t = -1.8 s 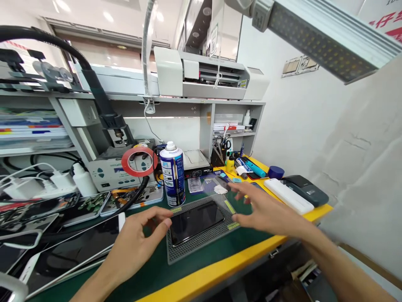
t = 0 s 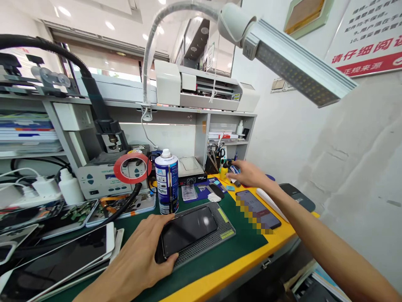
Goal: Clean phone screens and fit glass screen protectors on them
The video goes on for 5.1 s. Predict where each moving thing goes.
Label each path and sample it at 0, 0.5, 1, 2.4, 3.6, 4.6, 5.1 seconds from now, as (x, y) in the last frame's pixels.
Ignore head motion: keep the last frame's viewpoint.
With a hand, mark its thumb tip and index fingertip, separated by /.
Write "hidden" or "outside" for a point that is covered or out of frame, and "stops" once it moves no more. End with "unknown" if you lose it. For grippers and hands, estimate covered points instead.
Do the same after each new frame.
black smartphone: (189, 230) (184, 235) (283, 197) (278, 199) hidden hidden (281, 200)
white smartphone: (60, 261) (60, 261) (60, 261) (60, 261) (60, 261) (39, 278) (175, 204)
left hand: (170, 247)/(174, 216) (172, 246)/(179, 218) (172, 244)/(174, 213) (175, 244)/(176, 215) (183, 278)/(182, 251) (176, 287)/(184, 238) (165, 253)/(173, 239)
right hand: (226, 178)/(230, 166) (201, 243)/(189, 212) (268, 195)/(275, 193) (269, 198)/(277, 193) (234, 205)/(238, 201) (74, 287)/(74, 250) (173, 230)/(187, 193)

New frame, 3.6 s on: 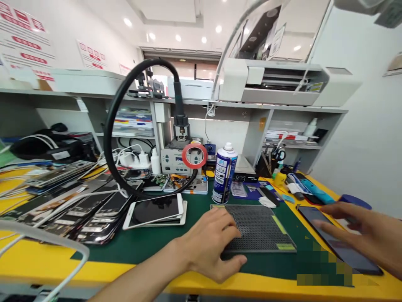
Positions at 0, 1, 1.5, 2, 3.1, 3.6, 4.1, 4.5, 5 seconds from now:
white smartphone: (155, 209) (151, 212) (239, 194) (250, 203) (249, 214) (248, 213) (247, 213) stops
left hand: (244, 262)/(240, 239) (237, 266)/(241, 228) (235, 232)/(237, 224) (247, 193)/(241, 204) (242, 201)/(237, 216) (239, 201)/(232, 216) (239, 197)/(235, 217) (235, 189)/(236, 214) (233, 188)/(234, 214)
right hand: (305, 218)/(308, 214) (165, 227)/(164, 203) (236, 217)/(251, 188) (278, 221)/(260, 205) (267, 232)/(260, 226) (266, 231)/(259, 228) (267, 235)/(257, 232) (265, 238)/(258, 238) (264, 237)/(257, 237)

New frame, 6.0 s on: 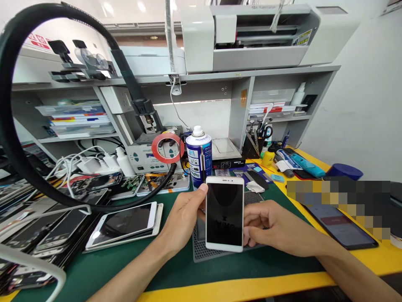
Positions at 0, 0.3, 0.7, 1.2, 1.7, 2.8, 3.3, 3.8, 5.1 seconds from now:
white smartphone: (224, 213) (228, 212) (232, 207) (244, 215) (239, 220) (228, 225) (226, 224) (226, 224) (218, 229)
small white cleaning wipe: (254, 187) (254, 187) (254, 187) (254, 187) (254, 187) (254, 187) (254, 187) (257, 187) (227, 208)
left hand: (210, 184)/(220, 216) (212, 187)/(222, 203) (229, 207)/(228, 191) (215, 193)/(219, 199) (217, 246)/(215, 194) (208, 245)/(207, 211) (201, 242)/(208, 213) (203, 248)/(205, 205) (204, 259)/(203, 212)
right hand: (246, 236)/(236, 238) (247, 228)/(238, 229) (250, 216)/(242, 213) (249, 195)/(249, 209) (234, 200)/(244, 211) (241, 191)/(234, 193) (253, 181)/(245, 181) (254, 186)/(260, 189) (234, 223)/(230, 200)

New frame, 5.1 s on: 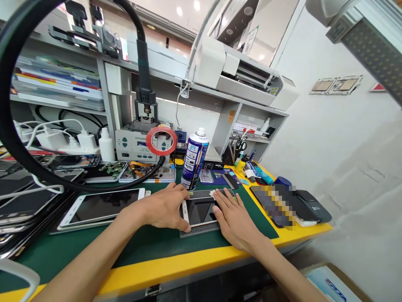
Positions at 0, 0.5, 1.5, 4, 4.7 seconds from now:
small white cleaning wipe: (214, 194) (223, 203) (222, 201) (266, 212) (227, 132)
left hand: (192, 232)/(189, 200) (191, 229)/(190, 199) (191, 229)/(189, 199) (199, 175)/(194, 168) (199, 133)/(206, 128)
right hand: (215, 208)/(212, 192) (227, 226)/(221, 208) (222, 218)/(219, 201) (260, 215)/(248, 208) (223, 140)/(213, 128)

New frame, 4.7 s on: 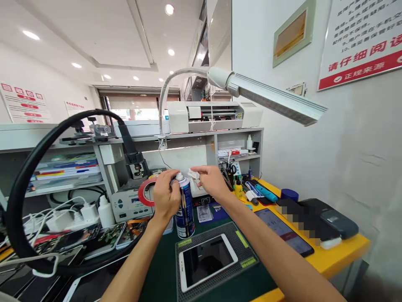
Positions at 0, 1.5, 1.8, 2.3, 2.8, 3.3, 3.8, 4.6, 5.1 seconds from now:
small white cleaning wipe: (194, 175) (187, 181) (186, 179) (189, 181) (211, 248) (209, 253) (203, 240) (214, 239) (179, 254)
left hand: (175, 181)/(180, 174) (177, 183)/(178, 173) (176, 183)/(179, 174) (176, 184)/(180, 174) (183, 210)/(182, 195) (191, 283)/(193, 243) (187, 288)/(190, 242) (187, 288)/(188, 240) (179, 286)/(184, 239)
right hand: (200, 178)/(189, 170) (188, 179)/(180, 174) (188, 180)/(180, 174) (194, 179)/(184, 178) (217, 257)/(212, 252) (216, 278)/(208, 255) (200, 267)/(204, 239) (217, 268)/(215, 239) (179, 282)/(180, 250)

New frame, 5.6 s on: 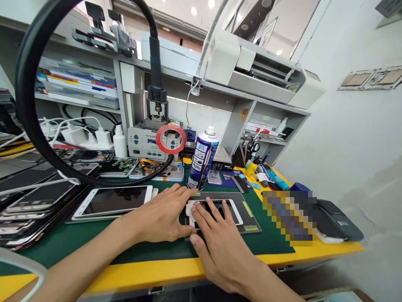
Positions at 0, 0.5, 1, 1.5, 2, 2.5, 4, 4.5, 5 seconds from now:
small white cleaning wipe: (190, 209) (230, 204) (210, 202) (191, 211) (229, 208) (238, 216) hidden (207, 198) (225, 201)
left hand: (192, 227)/(199, 191) (195, 230)/(199, 191) (195, 230)/(199, 193) (195, 228)/(200, 193) (195, 228)/(198, 192) (196, 228)/(199, 193) (183, 211)/(195, 192) (182, 209)/(195, 192) (182, 208)/(196, 200)
right hand: (192, 237)/(189, 209) (234, 228)/(229, 205) (209, 228)/(209, 202) (188, 246)/(189, 212) (232, 233)/(228, 209) (242, 245)/(236, 216) (184, 225)/(186, 200) (205, 214)/(207, 196) (226, 220)/(225, 200)

